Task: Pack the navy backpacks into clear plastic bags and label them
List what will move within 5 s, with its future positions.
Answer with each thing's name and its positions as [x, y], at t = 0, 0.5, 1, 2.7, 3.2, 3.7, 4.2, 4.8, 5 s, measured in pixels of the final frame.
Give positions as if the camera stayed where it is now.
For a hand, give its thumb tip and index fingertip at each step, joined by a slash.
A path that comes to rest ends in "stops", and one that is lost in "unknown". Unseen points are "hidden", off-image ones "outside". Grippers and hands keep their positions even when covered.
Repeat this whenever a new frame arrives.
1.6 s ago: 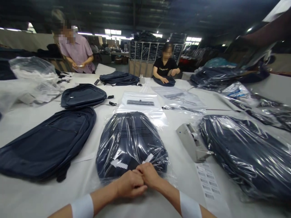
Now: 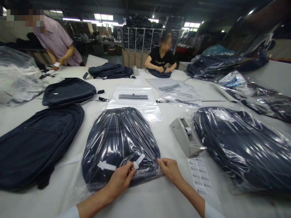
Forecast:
navy backpack in clear plastic bag: [121, 147] [120, 148] [120, 148] hidden [118, 154] [117, 149] [115, 147] stops
left hand: [133, 170]/[133, 171] [137, 177]/[143, 168] [137, 177]/[144, 168] unknown
right hand: [158, 158]/[165, 169] [157, 158]/[160, 161] [165, 154]/[166, 157] [219, 150]/[220, 157] [206, 159]/[202, 163] [200, 163]/[199, 168] [145, 175]/[148, 176] [142, 171]/[142, 160] [139, 166]/[144, 157]

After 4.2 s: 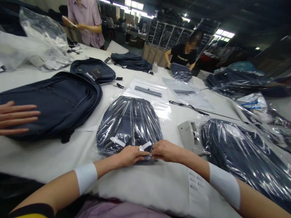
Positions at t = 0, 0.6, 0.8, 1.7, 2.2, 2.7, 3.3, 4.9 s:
navy backpack in clear plastic bag: [130, 129] [130, 128] [129, 128] [133, 127] [133, 129] [133, 130] [134, 130] [128, 136]
left hand: [143, 158]/[148, 153] [143, 157]/[147, 154] [143, 157]/[148, 152] [128, 141]/[129, 130] [106, 155]/[102, 158] [104, 146]/[101, 153] [104, 149]/[109, 150] [110, 152]/[102, 155]
right hand: [153, 158]/[155, 159] [147, 155]/[149, 147] [147, 150]/[152, 145] [129, 158]/[132, 155] [129, 152]/[131, 155] [129, 150]/[131, 150] [130, 150]/[132, 150] unknown

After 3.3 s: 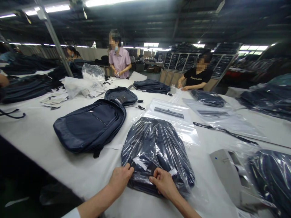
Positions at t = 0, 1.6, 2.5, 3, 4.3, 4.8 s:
navy backpack in clear plastic bag: [156, 154] [149, 160] [155, 156] [154, 154] [156, 156] [158, 157]
left hand: [126, 171]/[130, 173] [131, 176]/[123, 178] [131, 172]/[125, 175] stops

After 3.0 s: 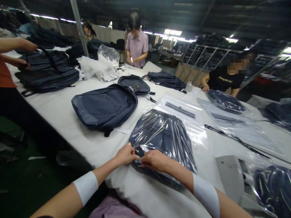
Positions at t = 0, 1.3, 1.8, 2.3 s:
navy backpack in clear plastic bag: [163, 145] [163, 148] [165, 149] [162, 153]
right hand: [144, 164]/[145, 165] [141, 163]/[140, 151] [144, 160]/[138, 156] unknown

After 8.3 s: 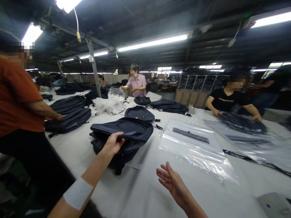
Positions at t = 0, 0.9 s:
right hand: [168, 163]/[162, 166] outside

